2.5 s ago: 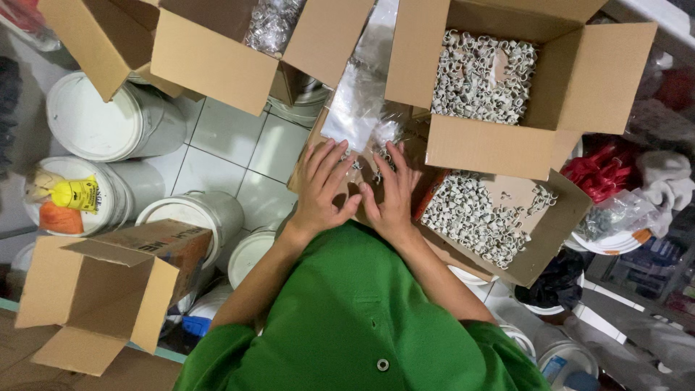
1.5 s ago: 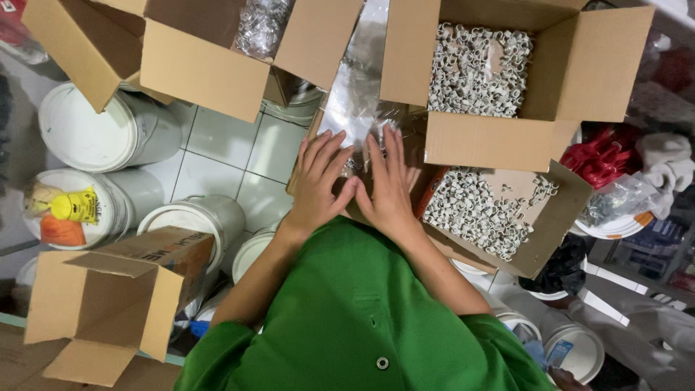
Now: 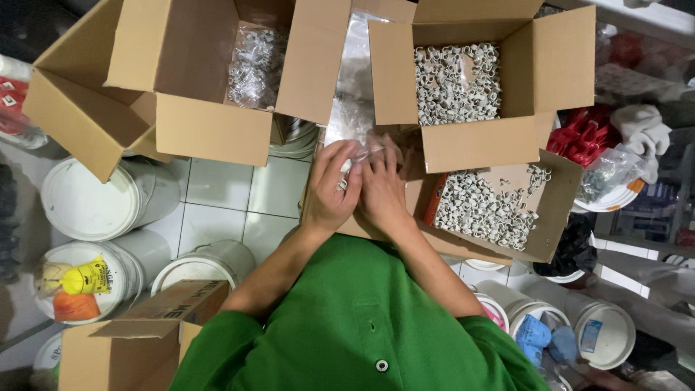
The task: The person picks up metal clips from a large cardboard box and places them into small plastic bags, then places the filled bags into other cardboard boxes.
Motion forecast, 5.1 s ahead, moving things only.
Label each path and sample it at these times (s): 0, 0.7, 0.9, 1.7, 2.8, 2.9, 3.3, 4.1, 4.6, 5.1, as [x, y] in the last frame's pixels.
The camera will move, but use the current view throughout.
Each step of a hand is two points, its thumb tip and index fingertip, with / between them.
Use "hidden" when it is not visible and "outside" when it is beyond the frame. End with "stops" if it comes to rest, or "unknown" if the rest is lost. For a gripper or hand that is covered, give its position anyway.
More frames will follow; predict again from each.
small clear plastic bag: hidden [355, 157] [357, 157] [371, 152] [375, 151] [373, 155] [371, 182] [353, 185] [359, 180] [368, 184]
left hand: [356, 165]/[351, 143] [345, 165]/[343, 138] [341, 160]/[347, 138] [353, 164]/[369, 132] [356, 161]/[376, 125] [356, 167]/[372, 131] [361, 176]/[366, 172] [331, 182]/[337, 180] [343, 188]/[338, 169] [348, 180]/[350, 180]
right hand: [359, 176]/[359, 148] [367, 166]/[365, 148] [377, 162]/[371, 146] [391, 159]/[431, 132] [378, 153]/[399, 116] [380, 154]/[387, 128] [390, 154]/[395, 134] [370, 181]/[382, 159] [386, 171]/[387, 165] [388, 182]/[395, 149]

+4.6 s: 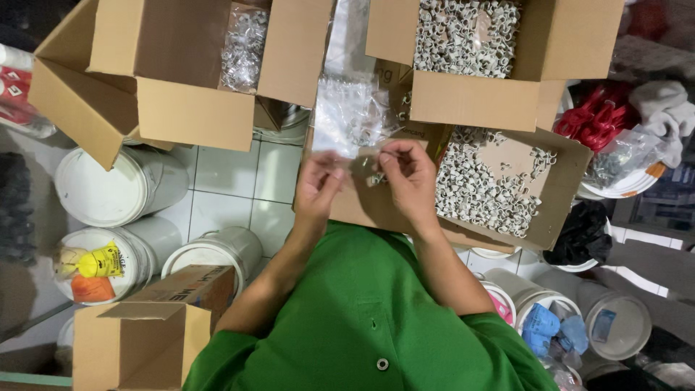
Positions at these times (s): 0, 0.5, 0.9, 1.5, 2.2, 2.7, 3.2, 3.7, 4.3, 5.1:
left hand: [340, 173]/[335, 154] [345, 165]/[347, 165] [345, 163]/[345, 164] [339, 159]/[349, 163] [333, 161]/[341, 146] [332, 155]/[341, 165] [375, 191]/[343, 151] [373, 181]/[347, 149] [352, 175]/[355, 144] [349, 183]/[349, 142]
right hand: [384, 156]/[385, 149] [384, 167]/[393, 132] [377, 170]/[378, 151] [379, 164]/[390, 138] [392, 154]/[395, 152] [419, 142]/[397, 151] [380, 177]/[377, 166] [374, 180]/[372, 153] [370, 178]/[368, 156] [380, 182]/[363, 170]

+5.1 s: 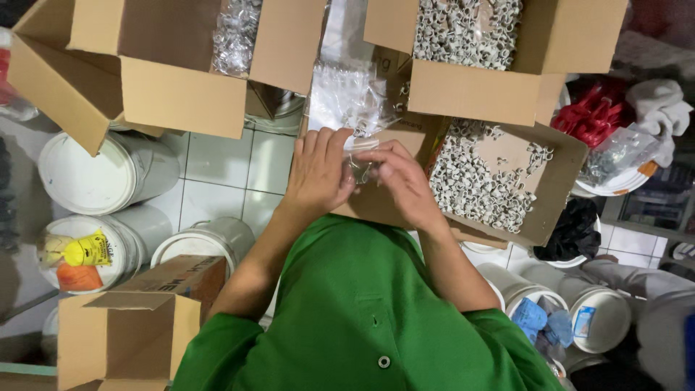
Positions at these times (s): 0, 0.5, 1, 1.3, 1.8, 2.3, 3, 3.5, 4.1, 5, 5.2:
small clear plastic bag: [361, 159] [350, 165] [353, 175] [352, 172] [346, 160] [340, 161] [339, 161] [340, 159] [345, 159] [339, 160] [339, 161]
left hand: [347, 171]/[348, 128] [347, 186]/[357, 144] [346, 195]/[363, 152] [350, 191]/[364, 148] [346, 176]/[342, 148] [340, 175]/[334, 147] [339, 175]/[333, 148] [341, 174]/[331, 144] [349, 171]/[336, 136] stops
right hand: [380, 169]/[362, 157] [366, 180]/[365, 167] [360, 195]/[362, 189] [361, 191]/[348, 160] [407, 145]/[403, 125] [391, 156]/[380, 139] [392, 146]/[389, 133] [389, 144]/[388, 137] [371, 156]/[374, 149] [388, 158]/[379, 136] [386, 150]/[384, 139]

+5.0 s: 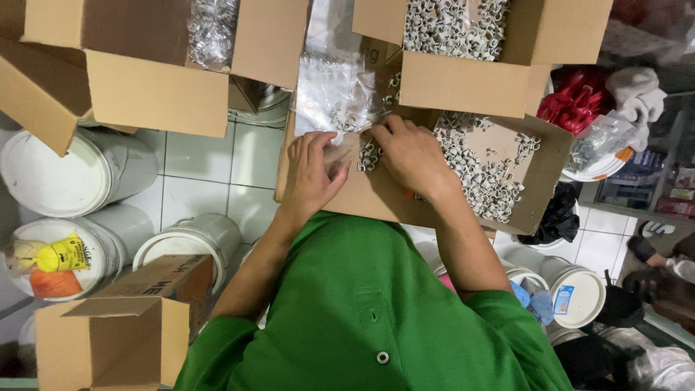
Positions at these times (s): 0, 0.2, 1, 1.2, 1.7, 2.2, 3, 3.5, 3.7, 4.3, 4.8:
right hand: [387, 153]/[378, 131] [384, 145]/[382, 133] [378, 147]/[386, 139] [374, 156]/[378, 145] [387, 137]/[384, 126] [381, 147]/[370, 135] [378, 149]/[382, 135] [388, 145]/[384, 137] [382, 150]/[382, 140] [370, 144]/[368, 134] [381, 146]/[375, 136]

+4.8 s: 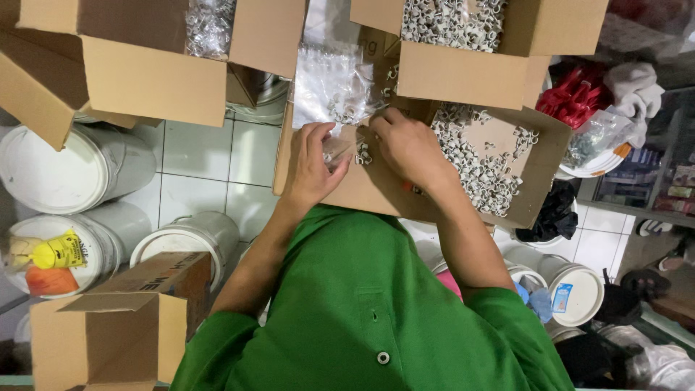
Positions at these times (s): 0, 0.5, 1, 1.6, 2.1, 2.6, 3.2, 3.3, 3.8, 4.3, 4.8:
right hand: [382, 139]/[376, 128] [371, 153]/[360, 144] [384, 145]/[386, 134] [362, 150]/[355, 132] [365, 165]/[360, 143] [374, 143]/[372, 132] [374, 146]/[372, 129] [374, 148]/[374, 134] [380, 147]/[374, 135] [380, 144]/[372, 132] [365, 153]/[365, 141]

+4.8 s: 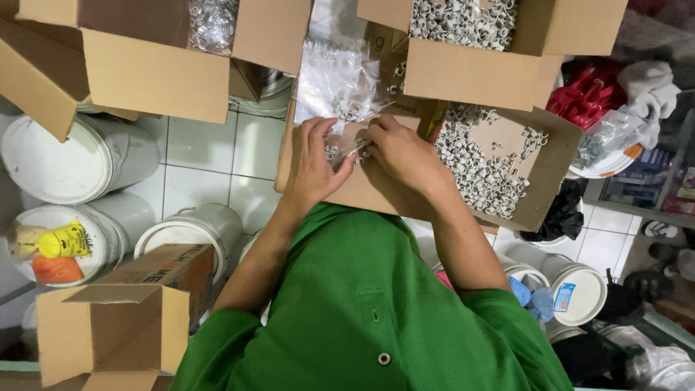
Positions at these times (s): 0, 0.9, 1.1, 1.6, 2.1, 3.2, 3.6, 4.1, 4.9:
small clear plastic bag: [340, 147] [342, 145] [336, 146] [335, 145] [339, 143] [330, 146] [331, 147] [333, 147] [396, 42]
small metal clip: [360, 160] [360, 160] [360, 160] [360, 160] hidden [360, 164] hidden hidden [376, 133]
left hand: [352, 155]/[332, 117] [354, 161]/[334, 118] [348, 150]/[330, 116] [345, 150]/[329, 117] [350, 154]/[332, 116] [341, 148]/[324, 116] [342, 150]/[326, 119] [338, 144]/[333, 120] [403, 51]/[401, 5]
right hand: [370, 150]/[370, 137] [367, 138]/[365, 130] [389, 122]/[387, 113] [382, 145]/[375, 127] [366, 147]/[365, 136] [363, 164]/[371, 152] [367, 154]/[372, 141] [372, 153]/[377, 144] [472, 15]/outside

